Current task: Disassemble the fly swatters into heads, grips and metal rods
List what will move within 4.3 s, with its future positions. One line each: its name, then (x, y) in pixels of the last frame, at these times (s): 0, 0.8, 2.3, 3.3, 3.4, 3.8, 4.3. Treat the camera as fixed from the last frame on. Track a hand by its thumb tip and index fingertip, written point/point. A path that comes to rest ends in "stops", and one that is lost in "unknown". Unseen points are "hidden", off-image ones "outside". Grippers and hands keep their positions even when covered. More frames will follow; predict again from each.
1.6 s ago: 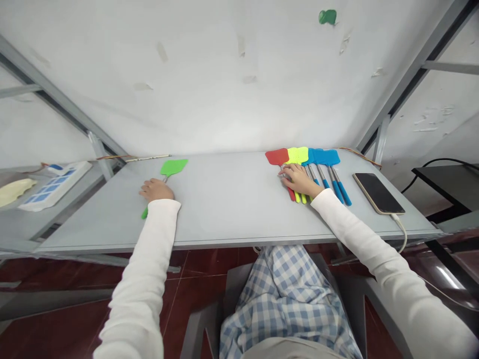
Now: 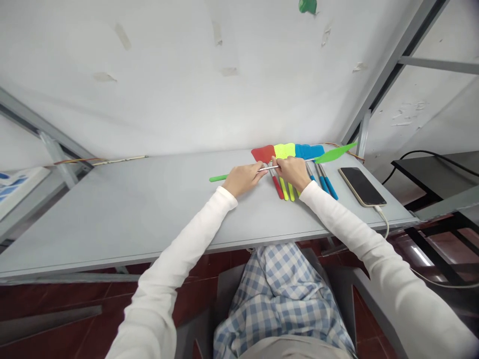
green fly swatter: (283, 165) (270, 170) (257, 169) (261, 172) (262, 173) (260, 175) (263, 168)
left hand: (266, 173)/(261, 173) (229, 184)/(224, 189) (240, 180)/(237, 180) (251, 179)/(247, 180) (253, 180)/(249, 180) (255, 178)/(249, 179) (247, 178)/(244, 179)
right hand: (272, 162)/(278, 170) (296, 157)/(302, 165) (298, 156)/(296, 158) (283, 167)/(281, 170) (280, 170)/(278, 172) (269, 174)/(271, 174) (287, 162)/(283, 164)

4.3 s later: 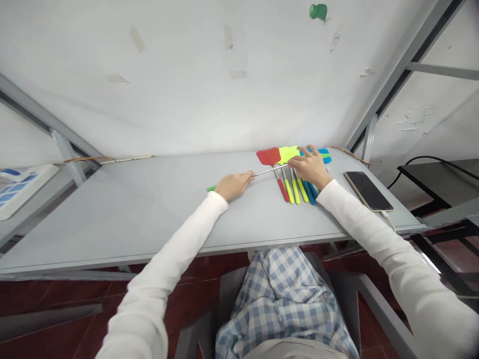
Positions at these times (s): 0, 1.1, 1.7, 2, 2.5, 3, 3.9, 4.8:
green fly swatter: (269, 171) (274, 164) (255, 166) (260, 170) (264, 172) (266, 171) (260, 172) (255, 172)
left hand: (253, 180)/(249, 181) (227, 181)/(222, 184) (201, 186)/(195, 191) (209, 187)/(201, 192) (228, 183)/(221, 187) (227, 183)/(220, 186) (229, 182)/(224, 188) (242, 187)/(242, 195)
right hand: (293, 164)/(288, 166) (306, 152)/(309, 155) (325, 150)/(318, 143) (330, 150)/(325, 152) (311, 161)/(308, 163) (294, 165)/(297, 167) (293, 159)/(294, 150) (297, 148)/(297, 148)

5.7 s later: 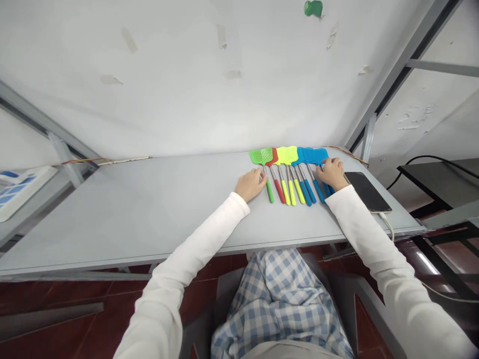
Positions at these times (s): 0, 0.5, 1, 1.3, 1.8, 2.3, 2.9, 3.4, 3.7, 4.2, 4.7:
green fly swatter: (266, 173) (265, 172) (264, 171) (232, 175) (212, 180) (178, 183) (148, 183) (144, 185) stops
bunch of colorful fly swatters: (298, 175) (298, 173) (283, 175) (250, 179) (243, 179) (199, 183) (170, 184) (166, 185) stops
blue fly swatter head: hidden hidden hidden hidden hidden hidden hidden (195, 160) (239, 172) (283, 165) (302, 162)
blue rubber grip: hidden hidden hidden hidden hidden hidden hidden hidden hidden (218, 177) (240, 177)
metal telescopic rod: hidden hidden hidden hidden hidden hidden hidden hidden (212, 189) (253, 172) (269, 171)
left hand: (267, 177)/(263, 178) (239, 178)/(237, 169) (238, 178)/(238, 170) (230, 174)/(231, 167) (270, 193)/(268, 179) (220, 194)/(218, 180) (190, 191)/(185, 181) (188, 191)/(180, 188) (207, 195)/(206, 191) (246, 178)/(249, 173) (276, 174)/(274, 171)
right hand: (317, 168)/(322, 163) (319, 172)/(324, 168) (291, 174)/(292, 172) (264, 174)/(262, 174) (288, 166)/(283, 166) (287, 170)/(284, 169) (287, 171)/(284, 169) (286, 171)/(284, 169) (285, 171)/(283, 169) (274, 176)/(267, 166) (279, 170)/(278, 169)

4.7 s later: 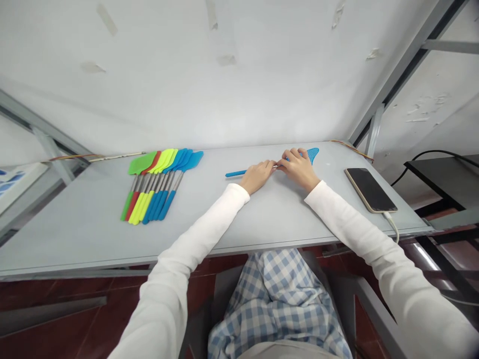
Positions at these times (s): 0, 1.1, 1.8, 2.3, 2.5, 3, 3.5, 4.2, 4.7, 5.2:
blue fly swatter head: (303, 158) (279, 157) (293, 159) (299, 139) (308, 142) (300, 154) stops
blue rubber grip: (237, 174) (221, 182) (229, 183) (249, 222) (240, 242) (268, 187) (271, 177) (265, 178) (268, 178) (260, 169)
metal telescopic rod: (268, 168) (249, 172) (258, 174) (269, 187) (254, 199) (247, 165) (246, 160) (241, 161) (250, 158) (276, 142)
left hand: (275, 171)/(273, 168) (262, 170)/(262, 168) (270, 173)/(268, 172) (277, 180)/(273, 188) (264, 186)/(258, 194) (247, 154)/(242, 166) (246, 149)/(240, 162) (241, 152)/(236, 163) (247, 142)/(246, 156) (274, 164)/(272, 163)
right hand: (278, 167)/(277, 165) (274, 169)/(267, 157) (274, 168)/(271, 167) (292, 152)/(284, 144) (303, 146)/(295, 141) (298, 161)/(289, 160) (263, 169)/(261, 179) (257, 176)/(259, 181) (264, 171)/(267, 179) (277, 156)/(278, 157)

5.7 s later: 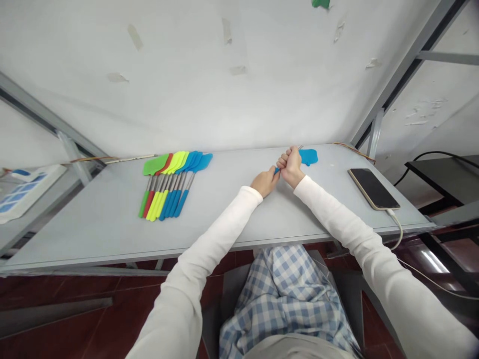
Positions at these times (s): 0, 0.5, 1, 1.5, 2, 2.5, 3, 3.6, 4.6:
blue rubber grip: (272, 176) (265, 193) (251, 173) (270, 168) (319, 172) (317, 172) (322, 174) (327, 177) (327, 177)
metal telescopic rod: (290, 159) (313, 145) (269, 179) (262, 181) (252, 181) (225, 185) (209, 191) stops
blue fly swatter head: (204, 162) (204, 162) (204, 162) (204, 162) (204, 162) (204, 162) (204, 162) (207, 162) (288, 142)
metal rod with blue grip: hidden hidden hidden hidden hidden hidden hidden (189, 189) (282, 189)
left hand: (280, 172)/(275, 175) (277, 180)/(268, 185) (254, 173)/(256, 160) (266, 174)/(267, 165) (253, 182)/(257, 183) (230, 188)/(235, 185) (182, 191)/(179, 186) (194, 190)/(189, 189) (289, 157)/(290, 163)
right hand: (291, 143)/(291, 154) (314, 121)/(321, 130) (270, 174)/(270, 165) (270, 162)/(273, 162) (315, 170)/(316, 166) (310, 169)/(310, 161) (309, 165)/(303, 159) (323, 156)/(315, 158) (289, 150)/(290, 162)

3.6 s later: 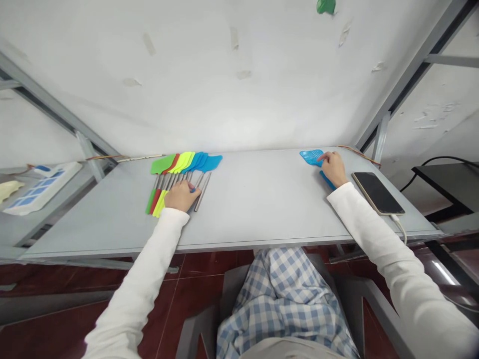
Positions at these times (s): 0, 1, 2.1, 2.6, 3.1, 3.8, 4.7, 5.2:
blue fly swatter head: (212, 163) (291, 144) (298, 144) hidden hidden (303, 156) stops
metal rod with blue grip: (194, 188) (283, 191) (276, 208) (273, 225) (275, 202) (272, 184) (270, 172) (267, 179)
left hand: (199, 189)/(194, 188) (292, 159)/(293, 166) (293, 163)/(293, 168) (286, 164)/(282, 175) (265, 159)/(264, 166) (252, 156)/(255, 156) (247, 175)/(256, 170) (260, 181)/(265, 179)
right hand: (326, 159)/(318, 161) (292, 153)/(292, 165) (310, 138)/(307, 153) unknown

